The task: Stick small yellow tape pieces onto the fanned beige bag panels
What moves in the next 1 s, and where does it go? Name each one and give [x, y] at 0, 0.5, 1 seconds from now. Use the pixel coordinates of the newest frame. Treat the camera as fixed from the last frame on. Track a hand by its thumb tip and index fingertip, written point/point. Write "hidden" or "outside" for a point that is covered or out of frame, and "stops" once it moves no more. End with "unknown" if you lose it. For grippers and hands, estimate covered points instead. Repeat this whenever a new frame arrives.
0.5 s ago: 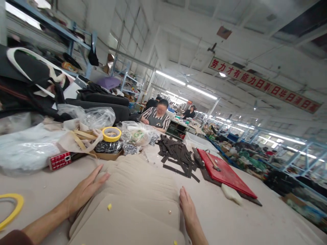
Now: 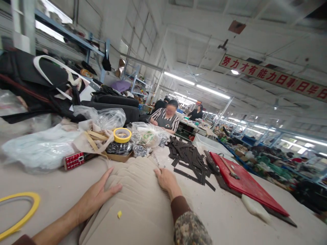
fanned beige bag panels: [135, 204] [134, 204] [133, 219]
left hand: [118, 180]/[111, 166] [112, 191]/[107, 174] [92, 226]/[90, 191]
right hand: [154, 172]/[159, 171] [153, 172]/[160, 170] [146, 183]/[154, 181]

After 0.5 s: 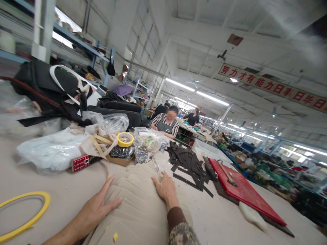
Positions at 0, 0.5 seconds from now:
fanned beige bag panels: [135, 208] [134, 221]
left hand: [116, 194]/[111, 176] [98, 226]/[96, 193]
right hand: [154, 177]/[161, 175] [148, 187]/[155, 186]

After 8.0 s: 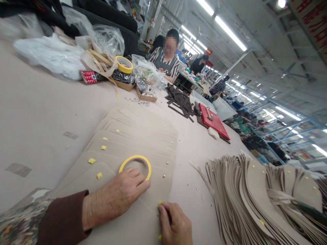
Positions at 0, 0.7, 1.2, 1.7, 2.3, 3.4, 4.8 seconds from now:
thin yellow tape roll: [135, 171] [142, 179] [144, 179] [150, 170] [142, 169] [142, 169] [139, 156]
small yellow tape piece: hidden hidden hidden [171, 185] hidden [163, 184] hidden
left hand: [139, 188]/[144, 192] [146, 195]/[163, 186] [149, 199]/[157, 205] [160, 189]/[159, 195] [145, 186]/[147, 192] [145, 185]/[148, 191] [143, 172]/[152, 173]
right hand: [163, 208]/[159, 210] [162, 205]/[158, 206] [166, 201]/[157, 205] [171, 183]/[168, 187] [163, 184]/[160, 186] [165, 184]/[165, 193] [163, 199]/[160, 202]

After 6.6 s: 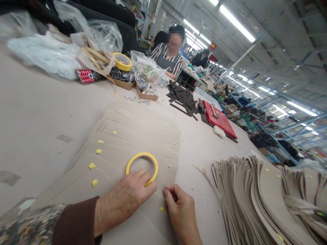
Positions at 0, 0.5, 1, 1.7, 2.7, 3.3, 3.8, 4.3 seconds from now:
thin yellow tape roll: [142, 170] [140, 171] [141, 171] [142, 180] [141, 167] [139, 161] [137, 157] [137, 164]
left hand: [144, 188]/[148, 194] [141, 185]/[146, 193] [141, 186]/[152, 192] [144, 193]/[150, 204] [145, 183]/[147, 190] [143, 176]/[147, 180] [139, 172]/[145, 176] [143, 180]/[152, 181]
right hand: [166, 189]/[163, 194] [169, 194]/[164, 196] [165, 201]/[160, 208] [164, 199]/[155, 203] [167, 175]/[164, 176] [167, 176]/[163, 178] [174, 172]/[166, 168] [172, 187]/[168, 178]

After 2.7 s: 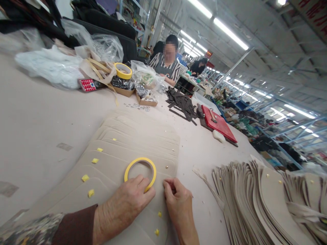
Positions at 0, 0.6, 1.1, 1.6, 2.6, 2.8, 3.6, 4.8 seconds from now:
thin yellow tape roll: [141, 175] [138, 168] [136, 164] [136, 172] [139, 186] [143, 186] [140, 181] [143, 187]
left hand: [144, 192]/[147, 198] [142, 184]/[146, 188] [139, 180]/[144, 184] [142, 189]/[152, 190] [143, 204]/[147, 212] [150, 211]/[150, 221] [144, 199]/[145, 207] [149, 203]/[166, 190]
right hand: [166, 182]/[164, 183] [167, 183]/[163, 186] [174, 179]/[166, 175] [172, 195]/[168, 185] [162, 210]/[152, 212] [159, 201]/[156, 210] [161, 198]/[158, 208] [164, 205]/[159, 198]

